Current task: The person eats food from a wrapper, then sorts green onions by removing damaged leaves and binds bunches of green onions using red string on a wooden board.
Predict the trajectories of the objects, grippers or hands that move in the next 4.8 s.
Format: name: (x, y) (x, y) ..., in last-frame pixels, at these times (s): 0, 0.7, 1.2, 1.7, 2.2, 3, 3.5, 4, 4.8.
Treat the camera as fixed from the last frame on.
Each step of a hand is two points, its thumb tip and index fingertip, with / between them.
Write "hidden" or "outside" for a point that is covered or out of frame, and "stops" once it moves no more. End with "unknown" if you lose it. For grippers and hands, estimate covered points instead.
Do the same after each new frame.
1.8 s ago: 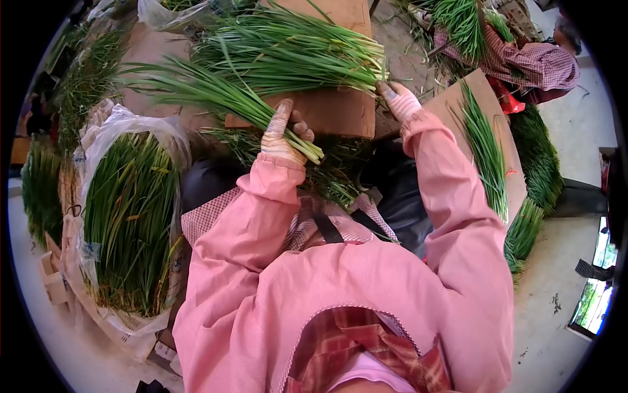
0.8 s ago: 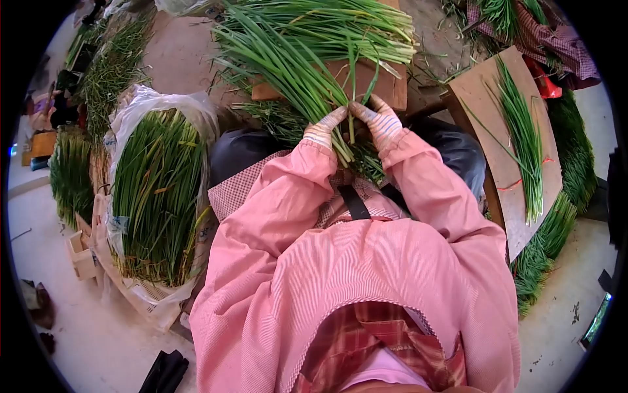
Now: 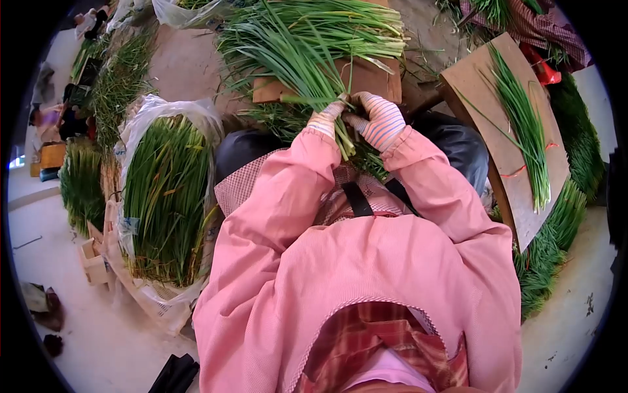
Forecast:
bunch of green onions: (306, 74) (280, 77) (288, 91) (282, 102) (288, 106) (215, 72) (275, 52) (214, 74) (219, 107)
left hand: (342, 96)/(346, 102) (319, 102)/(318, 102) (321, 118)/(320, 114) (306, 126)/(311, 117) (323, 138)/(324, 130) (263, 80)/(275, 64) (323, 61)/(318, 59) (276, 71)/(269, 66) (284, 97)/(275, 92)
right hand: (348, 117)/(349, 105) (379, 183)/(374, 169) (327, 81)/(326, 85) (353, 65)/(352, 70) (323, 116)/(322, 112) (361, 86)/(371, 65) (382, 78)/(385, 65) (403, 12)/(407, 2) (377, 40)/(381, 31)

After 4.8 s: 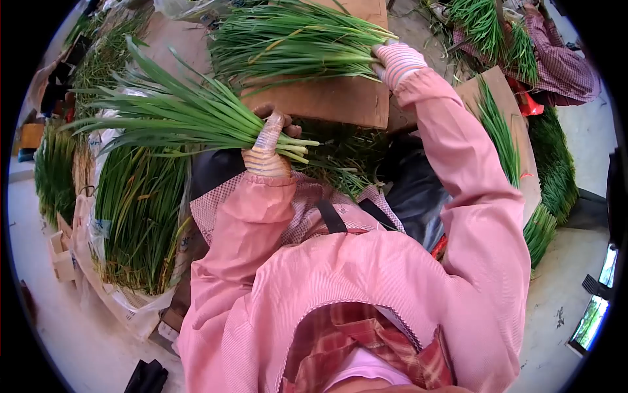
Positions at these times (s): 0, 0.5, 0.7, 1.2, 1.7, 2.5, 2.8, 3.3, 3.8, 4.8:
bunch of green onions: (208, 118) (257, 134) (264, 137) (180, 108) (230, 99) (208, 114) (210, 111) (207, 99) (263, 112) (276, 115)
small sprig of green onions: hidden hidden hidden hidden hidden (368, 38) outside hidden (335, 76) (310, 93)
left hand: (278, 116)/(268, 108) (308, 143)/(307, 137) (318, 148)/(317, 143) (257, 105)/(245, 91) (286, 110)/(279, 102) (263, 112)/(257, 103) (271, 112)/(265, 102) (282, 114)/(277, 101) (319, 134)/(317, 122) (322, 142)/(322, 129)
right hand: (375, 66)/(381, 56) (367, 114)/(363, 120) (336, 164)/(334, 159) (382, 78)/(384, 61) (376, 73)/(377, 54) (416, 48)/(421, 54) outside unknown

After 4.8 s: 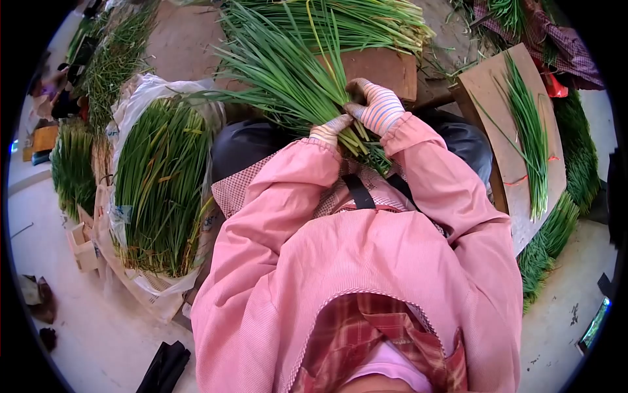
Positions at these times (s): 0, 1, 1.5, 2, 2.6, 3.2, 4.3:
bunch of green onions: (299, 88) (291, 88) (295, 88) (161, 59) (227, 68) (230, 69) (263, 72)
left hand: (349, 114)/(348, 102) (333, 110)/(343, 106) (333, 102)/(341, 99) (234, 47)/(229, 37) (278, 72)/(275, 61) (286, 74)/(277, 62) (294, 83)/(291, 74)
right hand: (347, 106)/(352, 93) (343, 103)/(343, 98) (361, 114)/(356, 112) (402, 79)/(407, 67) (407, 37)/(412, 33) (430, 12)/(428, 9) (399, 70)/(405, 56)

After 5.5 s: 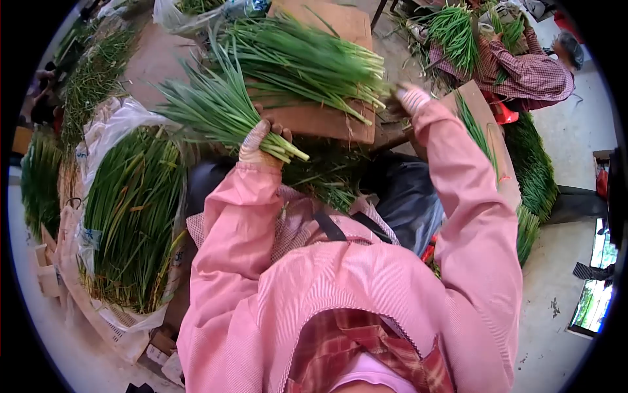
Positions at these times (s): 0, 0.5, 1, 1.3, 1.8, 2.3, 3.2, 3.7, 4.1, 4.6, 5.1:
bunch of green onions: (228, 113) (225, 107) (209, 112) (219, 117) (250, 140) (269, 130) (214, 118) (212, 122) (225, 120) (241, 123) (286, 117)
small sprig of green onions: hidden hidden hidden hidden hidden hidden hidden (390, 8) (351, 64) (339, 97) (314, 134)
left hand: (264, 125)/(265, 119) (253, 123)/(261, 120) (259, 131)/(255, 118) (267, 130)/(265, 115) (297, 151)/(293, 144) (308, 147)/(315, 143) (264, 129)/(270, 133) (261, 137)/(253, 119) (266, 138)/(266, 120) (272, 136)/(275, 134) (311, 136)/(305, 130)
right hand: (390, 88)/(391, 82) (372, 106)/(379, 102) (405, 76)/(404, 84) (439, 2)/(432, 5) (332, 143)/(331, 135) (324, 172)/(321, 158) (395, 94)/(393, 91) (470, 25)/(452, 36) (374, 111)/(369, 116) (357, 147)/(352, 141) (350, 191)/(340, 176)

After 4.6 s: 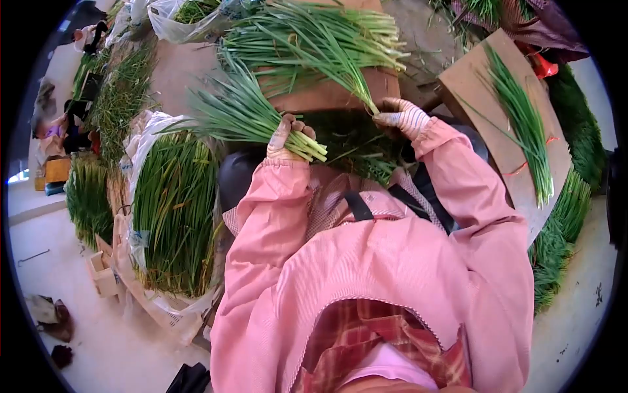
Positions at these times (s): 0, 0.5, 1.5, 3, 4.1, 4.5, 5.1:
bunch of green onions: (250, 116) (296, 100) (222, 104) (264, 116) (310, 83) (252, 152) (275, 138)
small sprig of green onions: (345, 69) (328, 111) hidden hidden hidden hidden hidden
left hand: (282, 122)/(286, 118) (324, 113)/(320, 108) (262, 97)/(263, 90) (305, 131)/(296, 128) (342, 104)/(328, 94) (294, 166)/(292, 161) (310, 158)/(312, 149)
right hand: (375, 118)/(370, 111) (374, 165)/(364, 150) (374, 150)/(385, 138) (332, 135)/(333, 130) (340, 135)/(340, 128) (339, 114)/(333, 116) (329, 136)/(328, 137)

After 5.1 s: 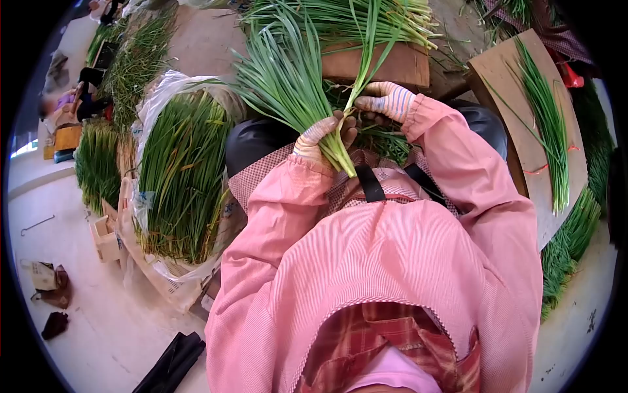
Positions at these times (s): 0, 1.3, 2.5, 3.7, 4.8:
bunch of green onions: (296, 98) (259, 82) (282, 58) outside (274, 32)
left hand: (333, 122)/(335, 113) (323, 111)/(320, 104) (338, 89)/(332, 86) (417, 43)/outside (291, 10)/(299, 3)
right hand: (354, 102)/(353, 104) (386, 105)/(383, 107) (341, 119)/(355, 114) outside (429, 100)/(424, 96)

